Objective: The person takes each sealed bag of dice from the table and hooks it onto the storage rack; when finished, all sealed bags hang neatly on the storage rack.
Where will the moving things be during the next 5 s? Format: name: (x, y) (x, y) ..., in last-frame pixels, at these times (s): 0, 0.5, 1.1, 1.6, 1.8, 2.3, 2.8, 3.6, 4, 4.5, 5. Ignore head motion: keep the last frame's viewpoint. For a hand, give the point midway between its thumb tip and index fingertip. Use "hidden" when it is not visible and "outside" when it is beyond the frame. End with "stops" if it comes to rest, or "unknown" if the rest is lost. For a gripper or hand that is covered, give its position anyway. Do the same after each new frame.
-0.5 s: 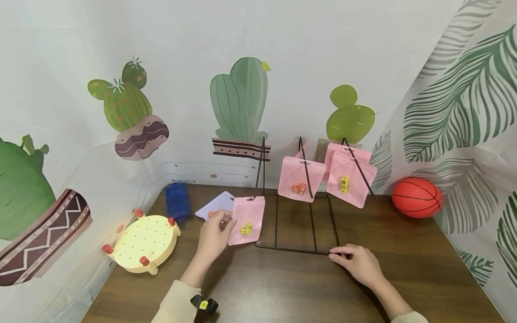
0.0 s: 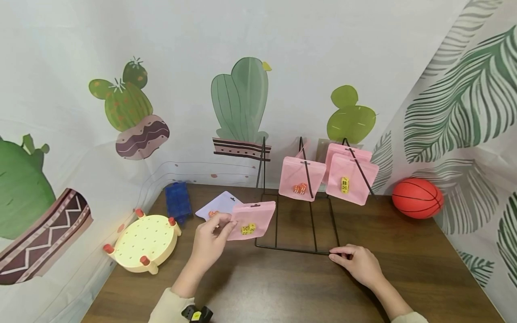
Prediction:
pink bag with yellow dice: (250, 221) (253, 215) (257, 206) (261, 186) (262, 178) (263, 164) (263, 160) stops
purple bag with orange dice: (218, 208) (218, 208) (218, 208) (218, 208) (218, 208) (218, 208) (218, 208) (223, 207) (223, 208) (227, 214) (230, 222)
left hand: (235, 225) (234, 218) (239, 208) (246, 188) (248, 180) (250, 166) (245, 173) (226, 198) (223, 203) (222, 208) (226, 213)

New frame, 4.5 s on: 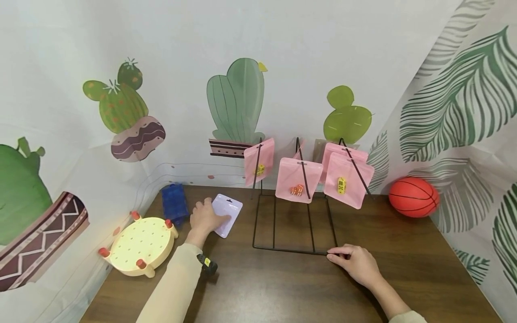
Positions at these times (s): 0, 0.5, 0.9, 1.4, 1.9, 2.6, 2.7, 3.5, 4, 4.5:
purple bag with orange dice: (224, 215) (228, 224) (232, 232) (234, 235) (245, 233) (250, 223) (250, 222) (254, 202) (256, 184) hidden
left hand: (220, 209) (224, 214) (227, 220) (227, 225) (231, 225) (234, 215) (234, 214) (239, 198) (243, 183) unknown

